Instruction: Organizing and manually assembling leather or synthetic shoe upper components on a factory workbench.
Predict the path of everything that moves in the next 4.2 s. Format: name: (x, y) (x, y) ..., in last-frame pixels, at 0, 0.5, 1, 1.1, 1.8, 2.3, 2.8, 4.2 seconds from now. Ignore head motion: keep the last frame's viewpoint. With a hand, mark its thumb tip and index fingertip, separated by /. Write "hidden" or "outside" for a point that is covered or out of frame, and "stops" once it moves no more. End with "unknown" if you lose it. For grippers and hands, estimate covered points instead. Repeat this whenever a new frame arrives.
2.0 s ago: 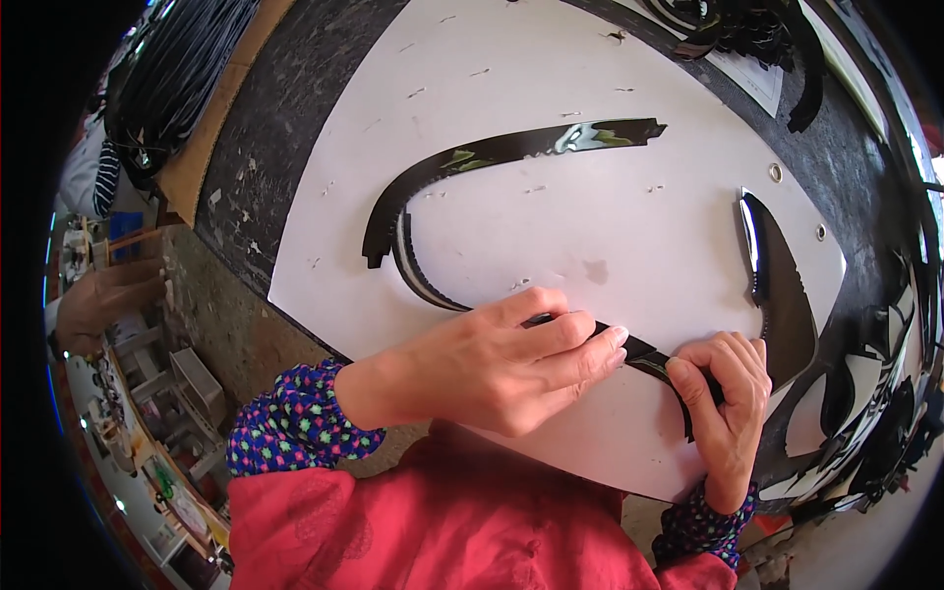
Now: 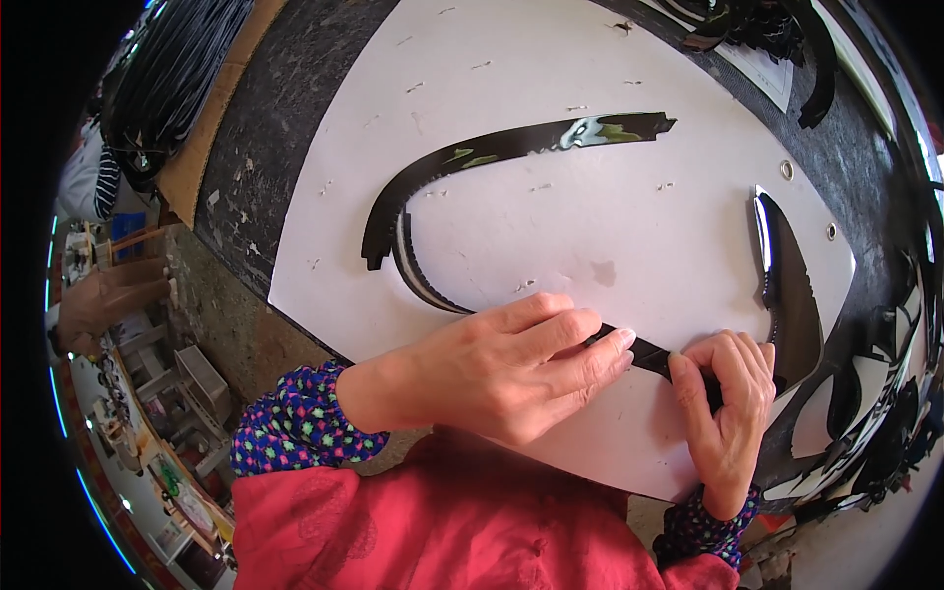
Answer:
right hand: (679, 359)/(696, 375) (678, 360)/(695, 374) (681, 360)/(696, 373) (680, 360)/(697, 373) (681, 356)/(699, 368) (701, 385)/(716, 385) (680, 365)/(694, 374) (683, 353)/(698, 366)

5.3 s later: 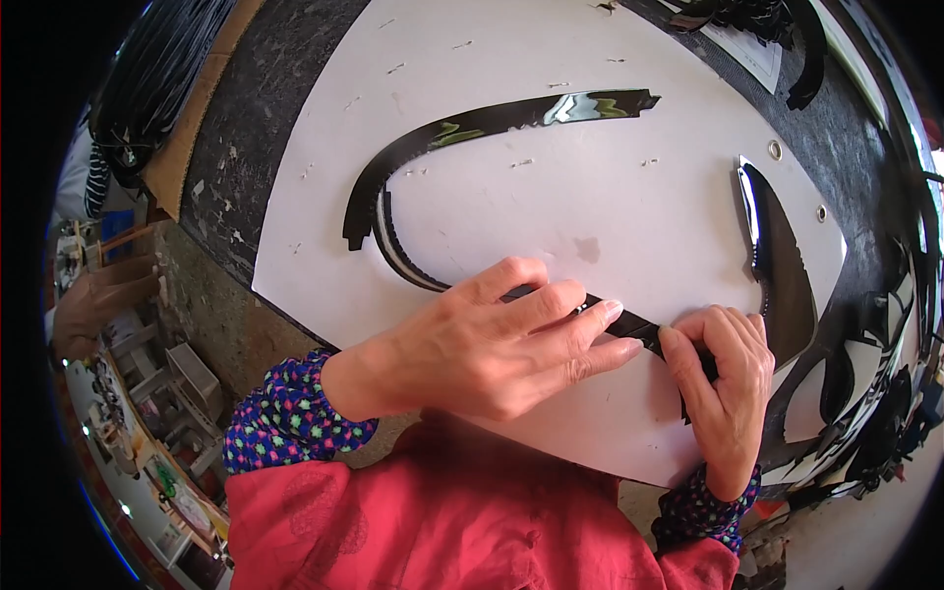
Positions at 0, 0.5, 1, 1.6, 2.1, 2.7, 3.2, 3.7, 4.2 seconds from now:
curved black strip with pale stripe: (435, 286) (439, 286) (448, 283) (456, 275) (465, 271) (479, 264) (476, 259) (472, 262) (497, 225)
black shoe upper piece: (789, 305) (789, 306) (790, 310) (793, 327) (790, 325) (792, 327) (783, 349) (784, 346) (785, 313)
left hand: (579, 352)/(617, 338) (587, 341)/(610, 334) (587, 340)/(604, 327) (598, 329)/(614, 315) (580, 340)/(629, 314) (545, 328)/(601, 307) (528, 329)/(578, 306) (526, 331)/(577, 305) (450, 247)/(458, 185)
right hand: (671, 332)/(686, 346) (670, 332)/(687, 346) (671, 330)/(687, 342) (667, 330)/(683, 336) (668, 342)/(669, 310) (697, 331)/(691, 303) (677, 203)/(671, 126) (639, 194)/(646, 106) (692, 359)/(728, 324)

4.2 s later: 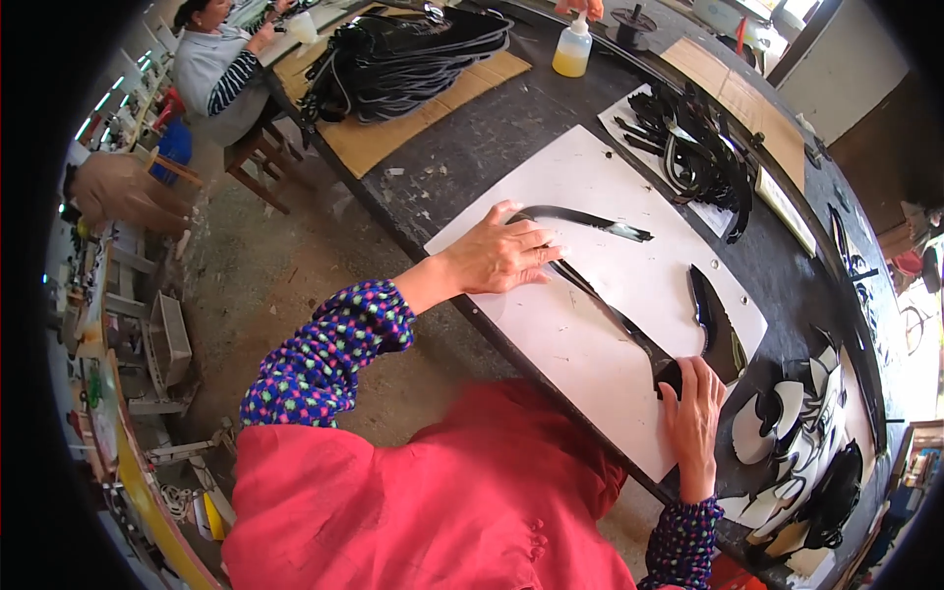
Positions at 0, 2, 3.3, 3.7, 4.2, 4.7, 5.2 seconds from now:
curved black strip with pale stripe: (572, 276) (376, 31) hidden hidden hidden hidden hidden
black shoe upper piece: (720, 348) (458, 28) hidden hidden hidden hidden hidden
curved glossy black strip: (572, 215) (572, 215) (583, 179) (580, 271) (569, 274) (569, 274) (568, 261)
black shoe upper piece: hidden hidden (799, 370) (741, 357) (729, 353) (711, 382) (737, 368)
left hand: (544, 281)/(560, 251) (423, 60)/(463, 33) (557, 191)/(572, 181) (587, 303)/(620, 302) (656, 374)/(674, 374) (629, 385)/(649, 393) (602, 308)/(624, 301)
right hand: (663, 385)/(685, 354) (673, 373)/(669, 369) (835, 371)/(848, 360) (700, 419)/(709, 387) (747, 381)/(777, 362) (754, 416)/(771, 393) (718, 377)/(722, 366)

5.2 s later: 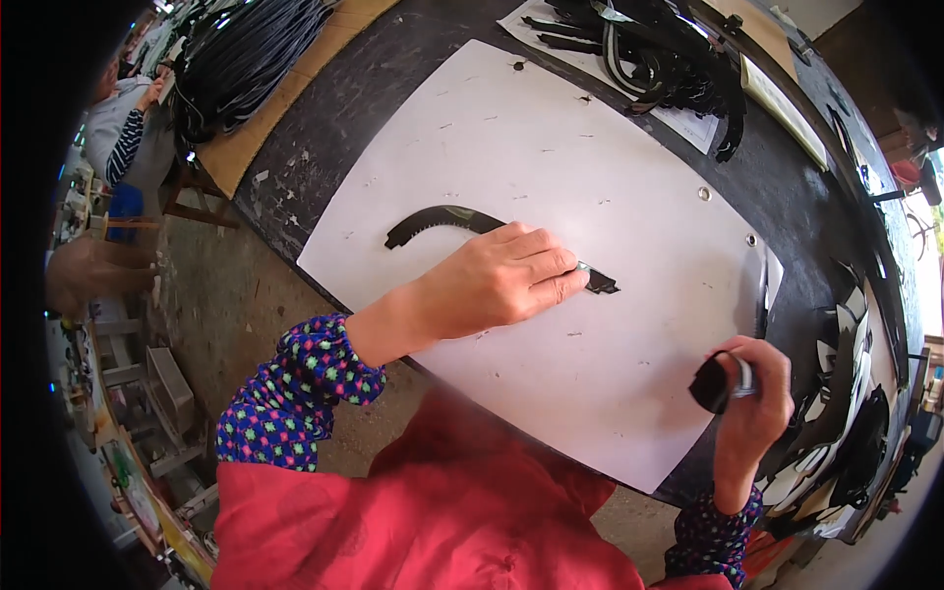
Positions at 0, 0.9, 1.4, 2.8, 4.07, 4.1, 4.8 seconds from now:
curved glossy black strip: (490, 226) (504, 264) (503, 267) (498, 267) (501, 268) (500, 269) (507, 260)
black shoe upper piece: (752, 354) (731, 303) (730, 300) (727, 299) (731, 303) (731, 304) (732, 315)
left hand: (548, 284)/(577, 271) (562, 328)/(584, 321) (561, 330)/(584, 322) (562, 330)/(581, 324) (574, 334)/(587, 325) (573, 335)/(586, 325) (584, 327)/(609, 313)
right hand: (726, 365)/(731, 355) (644, 346)/(655, 351) (642, 345)/(649, 348) (642, 343)/(650, 348) (638, 345)/(647, 346) (638, 344)/(647, 346) (633, 331)/(643, 337)

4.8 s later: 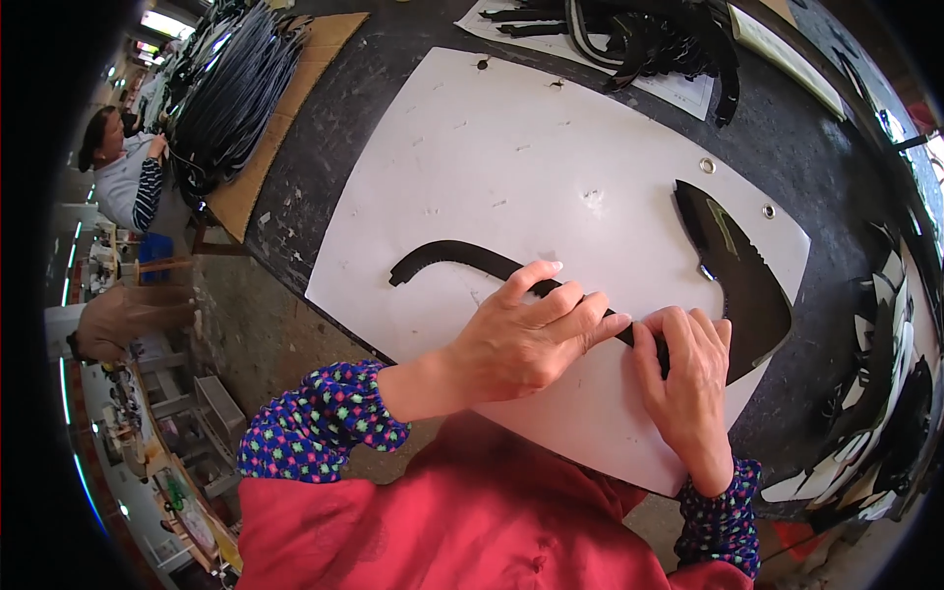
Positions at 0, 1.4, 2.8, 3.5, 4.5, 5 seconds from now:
curved glossy black strip: (501, 267) (478, 235) hidden hidden hidden hidden
black shoe upper piece: hidden hidden (875, 411) (882, 421) (803, 413) (803, 413)
left hand: (588, 330)/(613, 312) (433, 233)/(451, 207) unknown
right hand: (643, 329)/(653, 335) (630, 202)/(623, 144) (831, 425)/(839, 410) (886, 442)/(897, 443) (934, 229)/(913, 233) (917, 206)/(910, 203)

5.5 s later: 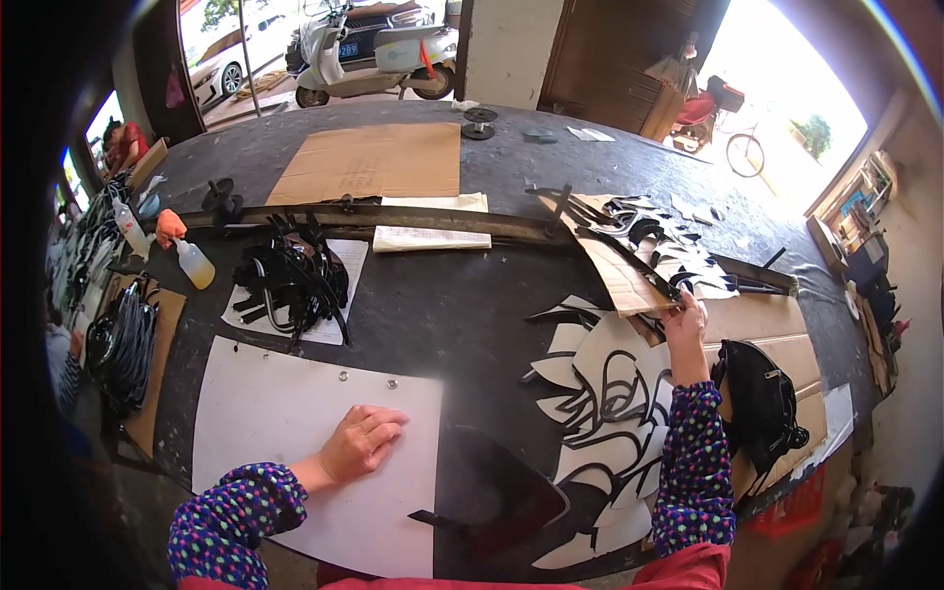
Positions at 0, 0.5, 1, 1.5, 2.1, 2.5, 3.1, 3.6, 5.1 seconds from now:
brown cardboard sheet: (642, 254) (654, 301) (565, 405) (260, 509) (238, 518) stops
bunch of curved black strips: (653, 243) (673, 289) (589, 362) (277, 464) (273, 452) (297, 442) (272, 445) (181, 367) (215, 464)
left hand: (392, 437)/(398, 433) (577, 252)/(579, 262) (480, 375)/(468, 331) (234, 532)/(216, 511) (219, 452)/(202, 435) (249, 420)/(220, 404) (284, 462)/(273, 423) (170, 404)/(164, 363) (196, 468)/(194, 442)
right hand: (681, 284)/(680, 285) (708, 360)/(707, 354) (682, 455)/(693, 426) (374, 519)/(375, 512) (340, 475)/(349, 431) (350, 482)/(359, 444) (266, 473)/(252, 421) (338, 560)/(324, 541) (241, 547)/(222, 503)

